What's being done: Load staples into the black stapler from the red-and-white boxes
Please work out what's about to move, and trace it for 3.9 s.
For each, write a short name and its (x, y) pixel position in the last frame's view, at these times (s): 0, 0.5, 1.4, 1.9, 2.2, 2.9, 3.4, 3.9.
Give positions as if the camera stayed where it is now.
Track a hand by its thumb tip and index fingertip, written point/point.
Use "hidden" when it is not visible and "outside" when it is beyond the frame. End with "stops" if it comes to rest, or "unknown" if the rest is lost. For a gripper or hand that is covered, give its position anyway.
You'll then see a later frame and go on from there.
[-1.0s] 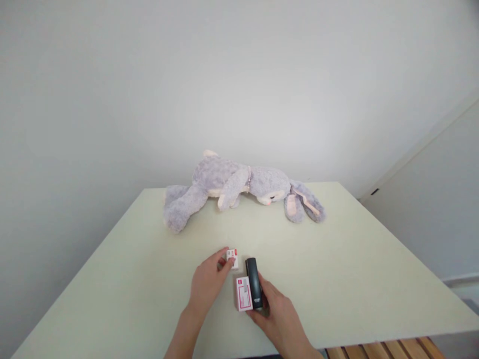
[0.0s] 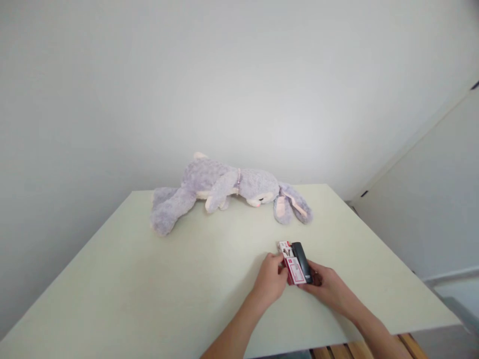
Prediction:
left hand: (289, 270)/(296, 261) (246, 289)/(249, 297) (217, 293)/(224, 288) (215, 294)/(223, 287) (213, 300)/(223, 289) (213, 301)/(222, 283) (213, 301)/(222, 284) (216, 298)/(223, 288)
right hand: (300, 283)/(295, 268) (282, 294)/(281, 297) (222, 297)/(219, 301) (219, 305)/(218, 308) (220, 303)/(219, 305) (221, 307)/(220, 307) (220, 308)/(219, 309) (222, 302)/(220, 303)

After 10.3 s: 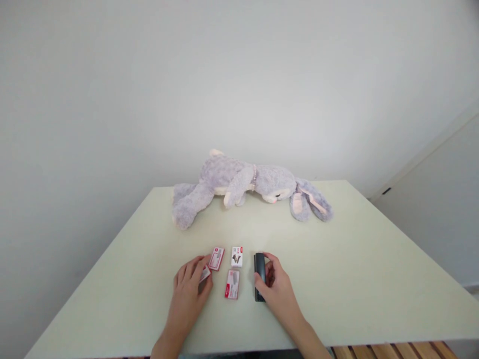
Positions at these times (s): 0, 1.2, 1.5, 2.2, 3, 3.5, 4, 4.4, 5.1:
black stapler: (260, 276) (252, 276) (252, 275) (263, 266) (263, 266) (263, 266) (263, 266) (248, 270) (256, 268)
red-and-white sliding staple box: (232, 284) (232, 284) (232, 284) (248, 299) (237, 300) (249, 296) (252, 293) (252, 295) (203, 288)
left hand: (206, 278)/(212, 260) (246, 322)/(251, 290) (241, 313)/(250, 286) (240, 309)/(244, 295) (236, 309)/(241, 288) (232, 309)/(233, 294) (245, 299)/(246, 282) (248, 304)/(246, 283) (207, 287)/(203, 267)
right hand: (257, 273)/(262, 255) (244, 284)/(241, 276) (267, 257)/(263, 258) (258, 292)/(258, 305) (237, 284)/(235, 284) (268, 295)/(265, 297) (279, 276)/(282, 274) (258, 274)/(254, 265) (265, 275)/(262, 267)

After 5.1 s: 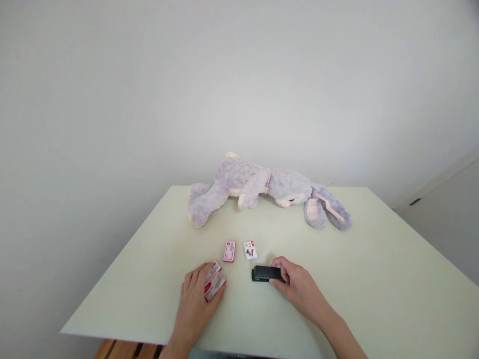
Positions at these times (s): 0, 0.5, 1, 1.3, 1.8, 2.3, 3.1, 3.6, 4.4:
black stapler: (268, 273) (269, 258) (248, 269) (225, 272) (201, 267) stops
small white box with black picture: (250, 250) (250, 250) (239, 255) (216, 257) (192, 254) stops
red-and-white sliding staple box: (216, 287) (238, 274) (237, 272) (213, 275) (189, 276) stops
red-bordered white box: (212, 272) hidden hidden hidden (178, 278) stops
red-bordered white box: (229, 251) (229, 251) (231, 248) (208, 253) (184, 255) stops
left hand: (219, 287)/(216, 266) (240, 270)/(233, 258) (238, 270)/(236, 253) (214, 272)/(213, 260) (177, 273)/(177, 258) (256, 284)/(257, 261) stops
right hand: (277, 281)/(275, 272) (269, 259)/(272, 252) (247, 273)/(247, 263) (224, 281)/(223, 271) (235, 274)/(234, 257) (281, 294)/(278, 267) (280, 294)/(278, 267) unknown

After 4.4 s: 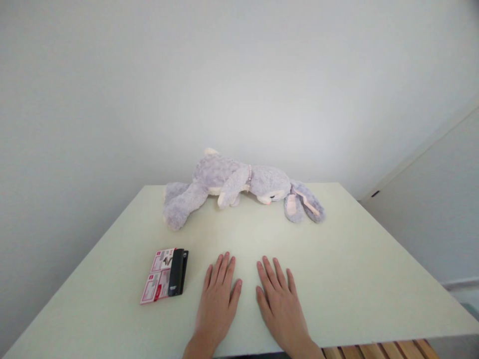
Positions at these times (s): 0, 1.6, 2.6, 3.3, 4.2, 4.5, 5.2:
black stapler: (177, 272) (177, 272) (248, 256) (256, 252) stops
red-and-white sliding staple box: (162, 284) (162, 284) (162, 284) (200, 283) (244, 282) (241, 284) (256, 282)
left hand: (238, 282)/(237, 259) (232, 323)/(237, 293) (233, 281)/(238, 262) (200, 301)/(203, 283) (239, 291)/(243, 266) (240, 291)/(243, 266) (235, 276)/(239, 268)
right hand: (261, 289)/(259, 264) (175, 291)/(195, 249) (260, 240)/(256, 237) (275, 282)/(270, 279) (254, 280)/(251, 285) (252, 278)/(249, 281) (263, 291)/(256, 277)

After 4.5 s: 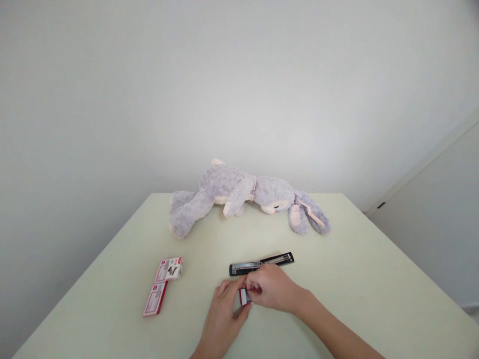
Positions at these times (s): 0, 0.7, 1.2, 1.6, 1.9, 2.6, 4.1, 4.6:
black stapler: (260, 263) (260, 263) (263, 277) (262, 277) (265, 277) (248, 281) (267, 289) (257, 285)
red-and-white sliding staple box: (246, 297) (261, 296) (257, 301) (257, 301) (257, 301) (257, 301) (248, 301) (247, 294)
left hand: (244, 305)/(248, 278) (240, 289)/(244, 281) (242, 293)/(244, 280) (243, 293)/(244, 280) (242, 293)/(243, 280) (238, 292)/(238, 276) (253, 320)/(252, 290) (182, 289)/(174, 279)
right hand: (257, 291)/(254, 295) (269, 306)/(261, 290) (252, 283)/(249, 287) (253, 285)/(247, 274) (263, 290)/(265, 299) (252, 289)/(259, 282) (263, 285)/(263, 273) (256, 281)/(255, 270)

